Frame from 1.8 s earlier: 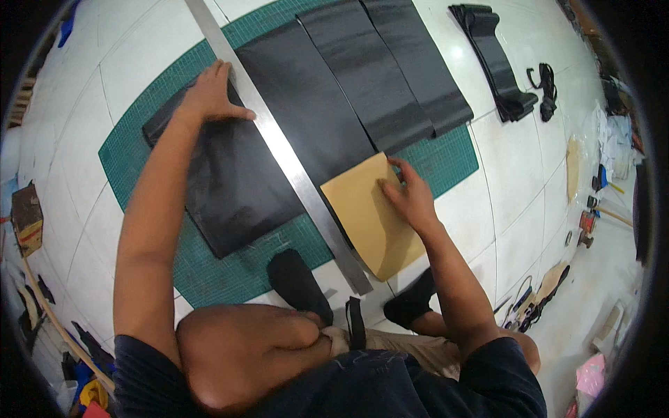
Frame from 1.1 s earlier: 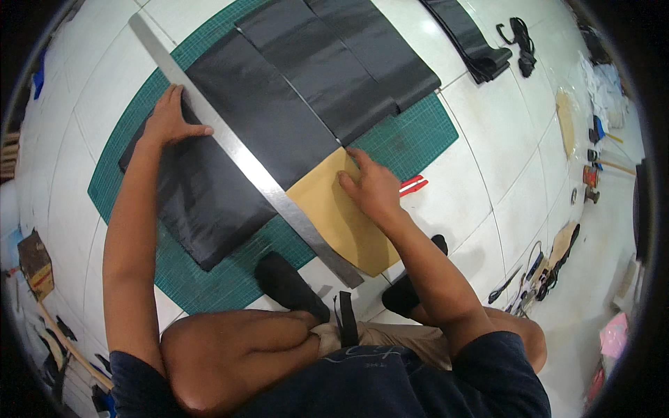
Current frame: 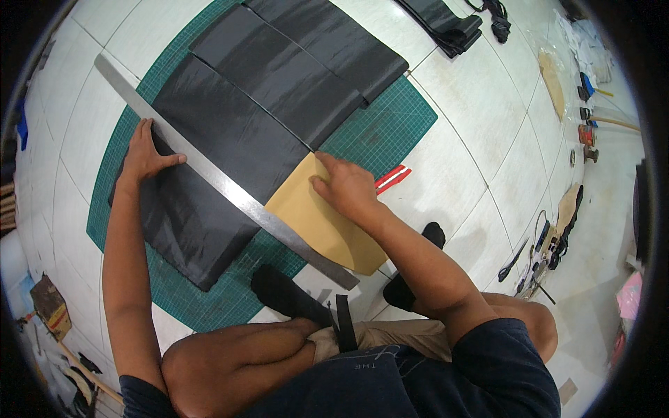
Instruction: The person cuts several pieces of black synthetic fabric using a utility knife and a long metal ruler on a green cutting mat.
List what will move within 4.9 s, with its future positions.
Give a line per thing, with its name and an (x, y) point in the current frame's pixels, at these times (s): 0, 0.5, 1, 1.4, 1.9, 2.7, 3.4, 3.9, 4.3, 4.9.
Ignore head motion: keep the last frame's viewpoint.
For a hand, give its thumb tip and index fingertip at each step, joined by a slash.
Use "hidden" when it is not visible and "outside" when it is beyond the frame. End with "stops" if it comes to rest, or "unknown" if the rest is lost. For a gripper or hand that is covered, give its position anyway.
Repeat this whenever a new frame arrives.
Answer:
long metal ruler: (218, 181) (223, 175) (233, 157) (214, 161) (215, 162) (217, 160) (224, 171) (217, 168) (212, 166) (208, 163)
tan cardboard template: (324, 215) (343, 178) (480, 157) (464, 157) stops
red utility knife: (389, 180) (389, 180) (389, 180) (374, 195) (289, 132) (162, 113) (230, 168) (317, 232) (321, 213) (319, 215)
left hand: (182, 161)/(147, 119) (186, 160)/(152, 119) (190, 161)/(153, 119) (192, 160)/(163, 125) (208, 174)/(161, 126) stops
right hand: (315, 180)/(320, 154) (362, 146)/(359, 113) (477, 119)/(482, 101) (403, 193)/(397, 171) (303, 149)/(307, 141) (166, 127)/(179, 116) (248, 189)/(250, 174) (333, 253)/(336, 243) (324, 237)/(331, 225) (307, 233)/(317, 222)

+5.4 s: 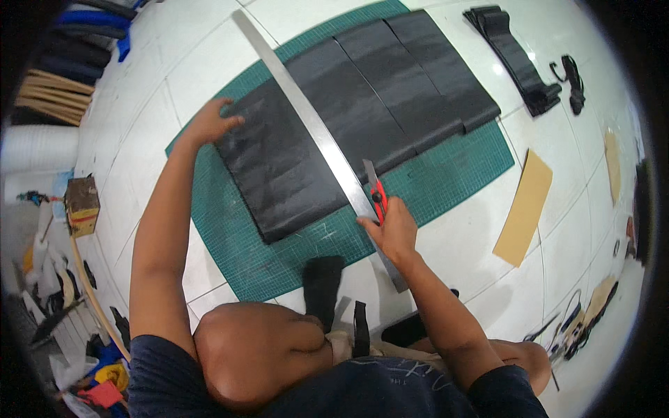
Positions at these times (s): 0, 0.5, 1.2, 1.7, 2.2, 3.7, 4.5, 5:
long metal ruler: (327, 146) (324, 141) (273, 162) (291, 173) (271, 192) (297, 162) (288, 160) (284, 164)
tan cardboard template: (525, 208) (525, 208) (525, 208) (525, 208) (519, 204) (307, 136) (286, 141) (286, 141)
red utility knife: (378, 196) (367, 221) (329, 262) (394, 227) (403, 235) stops
left hand: (240, 119)/(228, 102) (243, 133)/(236, 115) (240, 133)/(235, 119) (253, 136)/(241, 114) (255, 146)/(233, 118) (270, 145)/(240, 114) (255, 159)/(240, 117) (255, 161)/(240, 119)
right hand: (363, 221)/(384, 209) (363, 241)/(376, 230) (327, 273)/(340, 259) (391, 239)/(402, 236) (508, 191)/(521, 188) (307, 72)/(315, 64) (280, 97)/(298, 79) (282, 99)/(301, 81)

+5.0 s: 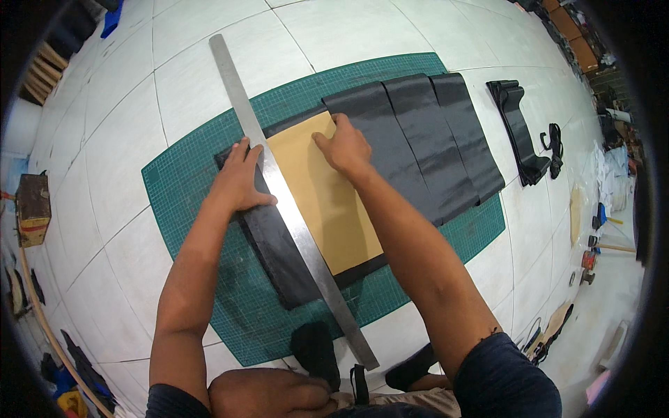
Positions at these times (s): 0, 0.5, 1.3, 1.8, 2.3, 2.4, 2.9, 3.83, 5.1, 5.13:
long metal ruler: (285, 204) (298, 231) (290, 230) (292, 231) (294, 232) (294, 231) (295, 232) (285, 229) (291, 232) (292, 232)
tan cardboard template: (326, 194) (384, 299) (383, 310) (379, 310) (378, 311) (378, 312) (378, 311) (376, 308) stops
right hand: (318, 139)/(338, 122) (384, 265)/(395, 246) (380, 272)/(394, 252) (375, 273)/(390, 252) (376, 273)/(391, 252) (379, 273)/(392, 254) (381, 272)/(394, 254) (375, 273)/(388, 255) (380, 263)/(392, 257) (380, 263)/(392, 257)

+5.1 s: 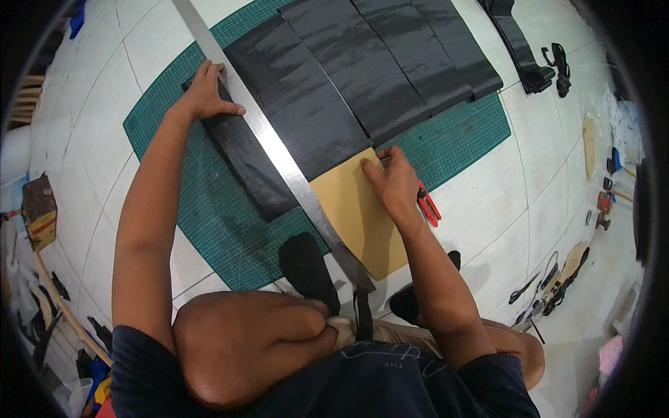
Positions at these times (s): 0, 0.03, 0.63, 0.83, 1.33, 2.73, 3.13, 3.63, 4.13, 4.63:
long metal ruler: (272, 145) (273, 145) (266, 143) (264, 143) (270, 121) (266, 128) (273, 129) (272, 132) (272, 127) (274, 133)
tan cardboard template: (360, 213) (361, 213) (356, 213) (356, 212) (337, 122) (436, 75) (493, 186) stops
red utility knife: (425, 201) (425, 201) (425, 201) (425, 201) (425, 201) (425, 201) (425, 201) (430, 190) (332, 94) (230, 60)
left hand: (239, 113)/(217, 66) (240, 112)/(217, 65) (237, 114)/(219, 65) (234, 114)/(214, 67) (249, 114)/(226, 63) (245, 118)/(223, 68) (244, 111)/(233, 81) (263, 139)/(229, 76) (264, 141)/(231, 76) (266, 145)/(235, 79)
right hand: (366, 163)/(382, 158) (366, 163)/(382, 158) (363, 165)/(379, 161) (363, 168)/(379, 160) (333, 56)/(347, 51) (482, 47)/(476, 45) (544, 159)/(546, 163) (429, 203)/(438, 193) (340, 117)/(348, 105) (237, 79)/(253, 73)

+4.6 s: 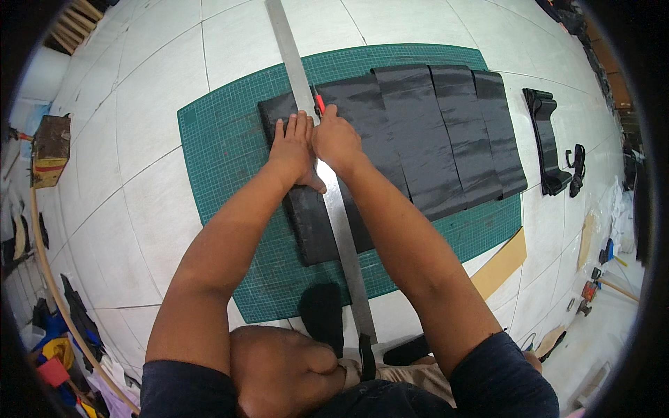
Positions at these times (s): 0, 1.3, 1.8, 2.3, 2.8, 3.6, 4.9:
long metal ruler: (328, 183) (330, 204) (319, 178) (319, 178) (319, 178) (307, 163) (313, 162)
red utility knife: (320, 103) (367, 282) (399, 282) (409, 288) (394, 289) (362, 287) (377, 250)
narrow folded black fabric piece: (302, 199) (302, 199) (302, 199) (302, 199) (302, 199) (294, 178) (300, 185)
wide folded black fabric panel: (366, 136) (366, 136) (363, 161) (358, 159) (359, 156) (355, 148) (355, 148)
left hand: (319, 192)/(309, 118) (315, 188)/(305, 111) (324, 107)/(303, 83) (333, 89)/(329, 80) (326, 72)/(319, 55) (266, 97)/(261, 93) (266, 98)/(262, 93)
right hand: (315, 121)/(329, 121) (370, 304)/(376, 297) (394, 299)/(402, 294) (399, 301)/(404, 296) (381, 301)/(391, 296) (347, 304)/(366, 291) (362, 275)/(382, 260)

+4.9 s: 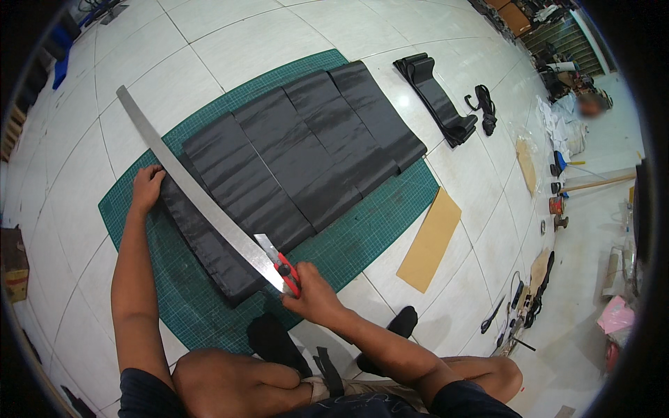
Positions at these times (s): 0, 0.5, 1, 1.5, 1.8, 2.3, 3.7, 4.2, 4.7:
long metal ruler: (212, 214) (211, 212) (211, 211) (399, 105) (529, 138) (509, 213) (482, 241) (538, 241) (538, 241)
red utility knife: (284, 270) (282, 270) (282, 271) (485, 178) (552, 237) (497, 281) (463, 286) (496, 285) (496, 285)
narrow folded black fabric piece: (200, 238) (198, 239) (198, 240) (204, 235) (204, 240) (235, 274) (250, 280) (476, 281) (436, 234)
left hand: (161, 172)/(158, 168) (161, 173)/(158, 169) (161, 173)/(159, 169) (171, 179)/(161, 167) (163, 181)/(157, 171) (185, 260)/(181, 247) (198, 260)/(191, 254) (396, 269)/(392, 255) (435, 220)/(441, 199)
right hand: (285, 297)/(298, 278) (283, 298)/(296, 279) (283, 297)/(297, 280) (460, 202)/(476, 178) (528, 242)/(543, 231) (480, 280)/(488, 282) (458, 290)/(462, 295) (417, 287)/(426, 225) (445, 238)/(440, 231)

